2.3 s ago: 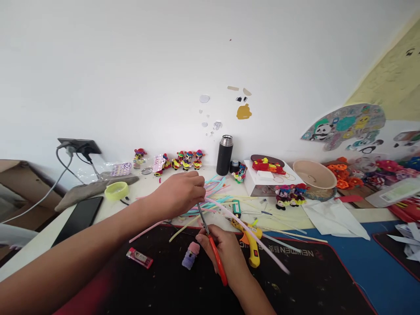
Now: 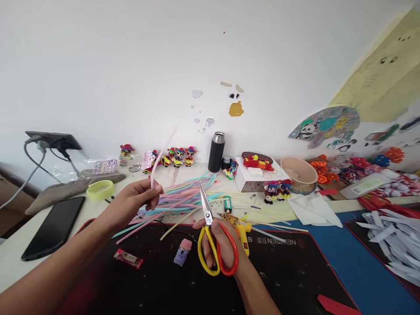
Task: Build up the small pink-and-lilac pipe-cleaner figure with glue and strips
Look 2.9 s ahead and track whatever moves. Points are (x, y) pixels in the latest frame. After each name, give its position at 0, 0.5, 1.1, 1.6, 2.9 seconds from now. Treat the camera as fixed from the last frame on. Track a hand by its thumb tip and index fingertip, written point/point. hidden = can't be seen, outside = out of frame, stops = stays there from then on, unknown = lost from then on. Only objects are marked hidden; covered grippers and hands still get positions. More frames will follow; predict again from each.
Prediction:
long pink pipe cleaner: (161, 154) (172, 176) (144, 175) (114, 182) (127, 179)
scissors with red and yellow handles: (211, 226) (245, 252) (274, 262) (269, 261) (269, 261)
small pink-and-lilac figure: (182, 253) (182, 253) (182, 253) (182, 253) (171, 239)
left hand: (165, 187)/(157, 199) (172, 210)/(160, 225) (167, 224)/(161, 231) (162, 221)/(158, 227) (160, 221)/(158, 227)
right hand: (210, 218)/(192, 229) (235, 248)/(230, 257) (276, 272)/(275, 257) (178, 276)/(190, 243) (170, 254)/(171, 231)

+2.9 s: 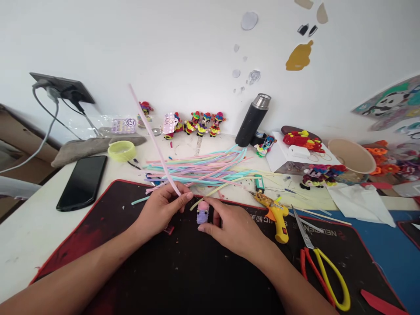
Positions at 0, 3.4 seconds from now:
long pink pipe cleaner: (153, 140) (171, 121)
left hand: (193, 193)/(189, 199) (165, 180)/(156, 185)
right hand: (202, 226)/(201, 203) (335, 233)/(334, 235)

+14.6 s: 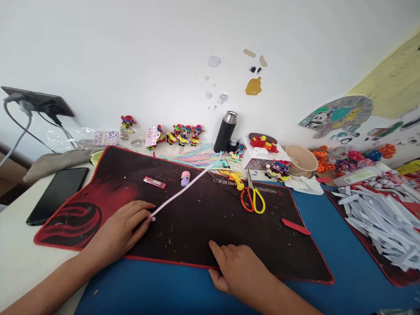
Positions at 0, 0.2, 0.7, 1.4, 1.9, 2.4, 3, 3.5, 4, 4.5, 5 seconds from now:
long pink pipe cleaner: (187, 186) (188, 195) (193, 181) (190, 172) (189, 136) (195, 147) (211, 149) (214, 163) (209, 152) (222, 150) (222, 152)
black desk mat with red edging: (194, 210) (193, 210) (192, 219) (189, 230) stops
left hand: (151, 220)/(152, 221) (152, 219)/(153, 219) (156, 217)/(160, 213) (178, 203)/(175, 211) (192, 166)/(190, 178) (196, 179)/(190, 189) (199, 178)/(190, 183) (198, 182)/(191, 187) stops
right hand: (213, 268)/(210, 244) (215, 262)/(208, 252) (234, 276)/(225, 267) (226, 219)/(222, 231) (202, 163)/(200, 171) (197, 176)/(195, 181) (196, 180)/(194, 185) (195, 186)/(195, 189) (196, 182)/(197, 187) stops

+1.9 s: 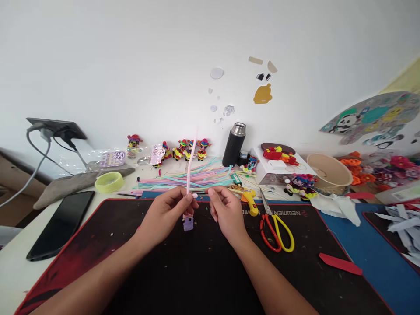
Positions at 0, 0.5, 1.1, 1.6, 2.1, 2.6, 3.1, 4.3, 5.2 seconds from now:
long pink pipe cleaner: (192, 157) (199, 167) (217, 170) (222, 186) (215, 174) (230, 171) (230, 173) (221, 168) (225, 179)
left hand: (196, 194)/(194, 206) (201, 207)/(196, 218) (204, 208)/(194, 212) (203, 212)/(196, 217) (205, 210)/(198, 213) (205, 214)/(198, 217) (205, 212)/(198, 216) (205, 210)/(197, 211) (205, 211)/(197, 211)
right hand: (208, 187)/(206, 195) (202, 204)/(200, 207) (202, 208)/(200, 213) (201, 214)/(201, 218) (202, 212)/(203, 217) (203, 211)/(201, 215) (203, 212)/(203, 217) (205, 213)/(204, 215) (207, 214)/(203, 218)

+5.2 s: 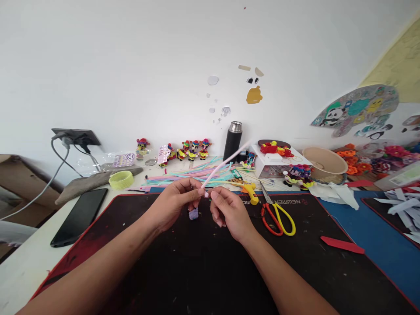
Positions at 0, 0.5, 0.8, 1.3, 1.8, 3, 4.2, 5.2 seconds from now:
long pink pipe cleaner: (224, 162) (215, 167) (173, 161) (180, 176) (166, 159) (159, 157) (156, 150) (124, 148)
left hand: (209, 189)/(202, 192) (206, 195)/(204, 198) (209, 190)/(202, 192) (206, 192)/(201, 193) (208, 194)/(204, 195) (208, 197)/(204, 198) (206, 195)/(204, 196) (170, 160)/(171, 163)
right hand: (210, 191)/(207, 199) (203, 201)/(203, 209) (208, 193)/(207, 204) (211, 192)/(206, 202) (214, 189)/(211, 199) (208, 194)/(209, 201) (206, 197)/(208, 203) (190, 227)/(192, 238)

